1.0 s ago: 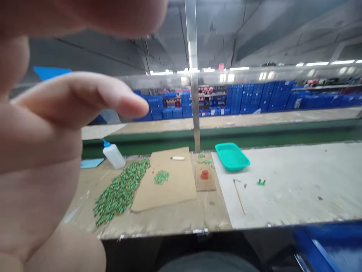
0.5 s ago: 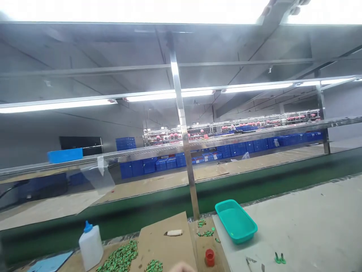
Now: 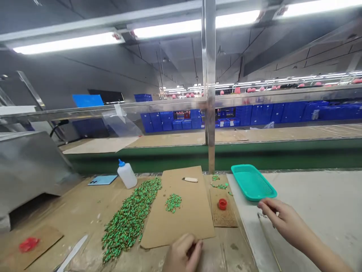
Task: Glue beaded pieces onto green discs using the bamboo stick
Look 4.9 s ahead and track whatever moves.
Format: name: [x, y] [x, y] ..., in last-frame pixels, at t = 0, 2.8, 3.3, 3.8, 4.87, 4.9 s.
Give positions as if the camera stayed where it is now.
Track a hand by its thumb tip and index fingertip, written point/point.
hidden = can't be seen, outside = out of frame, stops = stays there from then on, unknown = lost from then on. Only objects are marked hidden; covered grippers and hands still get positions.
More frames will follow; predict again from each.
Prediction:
teal plastic basket: [253, 182] [253, 182] [253, 182] [250, 175] [257, 179] [257, 178]
right hand: [255, 200]/[261, 215] [238, 182]/[247, 200] [246, 193]/[245, 194] [258, 174]/[261, 172] [269, 243]/[274, 248] [268, 247]/[273, 252]

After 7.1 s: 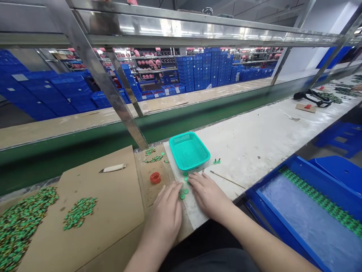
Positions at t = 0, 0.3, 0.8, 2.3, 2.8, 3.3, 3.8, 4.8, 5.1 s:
bamboo stick: [228, 180] [228, 180] [228, 180] [228, 180] [228, 180] [225, 180] [184, 164] [165, 163] [165, 162]
green disc: [185, 174] [186, 176] [187, 179] [158, 219] [155, 226] [156, 216] [155, 216] [158, 218] [158, 218]
green disc: [186, 179] [184, 181] hidden [184, 187] stops
left hand: [174, 200]/[183, 185] [148, 223]/[158, 213] [138, 241]/[150, 232] [143, 241]/[150, 233] [158, 229]/[165, 225] [152, 221]/[159, 217] [148, 239]/[161, 226] unknown
right hand: [194, 187]/[185, 180] [189, 191]/[181, 187] [188, 182]/[185, 186] [158, 216]/[163, 220] [145, 235]/[159, 235] [224, 178]/[225, 183] [168, 172]/[164, 175] [152, 171]/[158, 180] [151, 171]/[157, 179]

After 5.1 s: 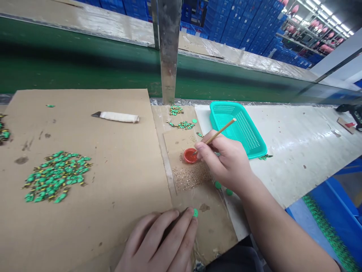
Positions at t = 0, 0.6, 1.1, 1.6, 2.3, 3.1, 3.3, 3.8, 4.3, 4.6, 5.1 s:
bamboo stick: [215, 136] [256, 230] [258, 222] [251, 221] [250, 214] [247, 220] [245, 219] [252, 222] [260, 151] [226, 145] [222, 144]
left hand: [182, 240]/[196, 223] [188, 249]/[200, 225] [195, 246]/[202, 222] [194, 248]/[202, 225] [194, 249]/[199, 226] [194, 248]/[202, 224] [193, 247]/[201, 223] [193, 246]/[203, 223] [193, 251]/[201, 224] [191, 246]/[201, 224] [190, 247]/[201, 225]
right hand: [196, 144]/[201, 158] [217, 216]/[217, 227] [219, 210]/[220, 220] [216, 201]/[214, 206] [219, 195]/[216, 202] [210, 211]/[214, 223] [209, 210]/[213, 222] [212, 211]/[214, 220] [218, 149]/[216, 161] [199, 144]/[203, 157] [197, 143]/[203, 156]

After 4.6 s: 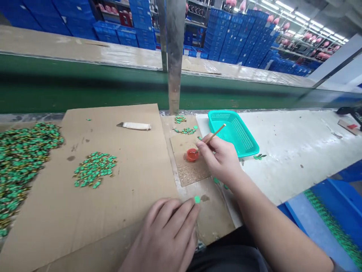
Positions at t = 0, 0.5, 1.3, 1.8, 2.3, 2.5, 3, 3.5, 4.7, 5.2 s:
bamboo stick: [211, 138] [209, 138] [236, 193] [233, 191] [235, 189] [234, 189] [235, 189] [217, 217] [229, 221] [229, 271]
green disc: [197, 199] [196, 200] [198, 199] [198, 199] [199, 199] [198, 199] [198, 199] hidden [201, 205] [201, 205]
green and gold beaded piece: hidden hidden hidden hidden hidden hidden hidden hidden [4, 210] [193, 263]
left hand: [192, 226]/[201, 210] [192, 227]/[201, 212] [194, 226]/[200, 209] [194, 226]/[200, 209] [194, 227]/[201, 209] [194, 226]/[201, 209] [193, 226]/[201, 210] [193, 229]/[201, 212] [19, 198]/outside [183, 270]/[193, 271]
right hand: [197, 143]/[201, 154] [195, 143]/[200, 153] [208, 199]/[210, 208] [205, 197]/[208, 206] [207, 195]/[209, 205] [208, 194]/[210, 203] [208, 194]/[210, 203] [210, 210]/[198, 209] [217, 222]/[217, 225] [198, 256]/[198, 268]

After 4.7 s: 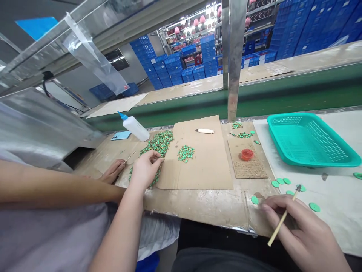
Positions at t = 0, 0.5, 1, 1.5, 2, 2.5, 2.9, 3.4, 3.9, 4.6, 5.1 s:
bamboo stick: [284, 215] [270, 230] [295, 210] [308, 187] [295, 188] [297, 186] [281, 185] [274, 204] [274, 182] [260, 177] [321, 194]
green and gold beaded piece: [163, 159] [236, 206] [245, 195] [248, 192] [250, 193] stops
left hand: [166, 155]/[161, 159] [233, 206]/[239, 209] [252, 197]/[246, 198] [250, 190]/[247, 192] [254, 191]/[250, 193] [256, 194]/[258, 195] [253, 194]/[257, 196] [255, 195]/[259, 197] [253, 195]/[257, 196] [252, 194]/[256, 196] [252, 193]/[254, 194]
right hand: [268, 209]/[269, 213] [243, 205]/[244, 215] [287, 214]/[273, 187] [299, 197]/[287, 192] [293, 196]/[287, 192] [285, 191]/[289, 201] [269, 186]/[271, 194] [268, 195]/[270, 207] [265, 186]/[266, 189] [257, 185]/[259, 191] [292, 194]/[292, 205]

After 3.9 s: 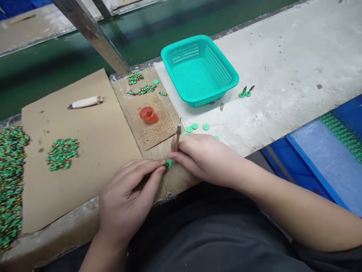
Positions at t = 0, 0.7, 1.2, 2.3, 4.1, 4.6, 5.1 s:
bamboo stick: [177, 143] [160, 146] [211, 136] [237, 178] [280, 66] [259, 76] [290, 69]
green disc: [169, 163] [168, 165] [168, 166] [235, 102] [240, 92] stops
green and gold beaded piece: [167, 164] [165, 165] [164, 167] [234, 99] [241, 88] stops
left hand: [161, 169]/[166, 167] [160, 169]/[165, 169] [157, 169]/[161, 168] [227, 103]/[226, 110] unknown
right hand: [167, 154]/[171, 156] [158, 159]/[162, 164] [188, 151]/[192, 160] [222, 187]/[219, 193] [262, 73]/[257, 77] [256, 84]/[249, 90] [273, 78]/[261, 87]

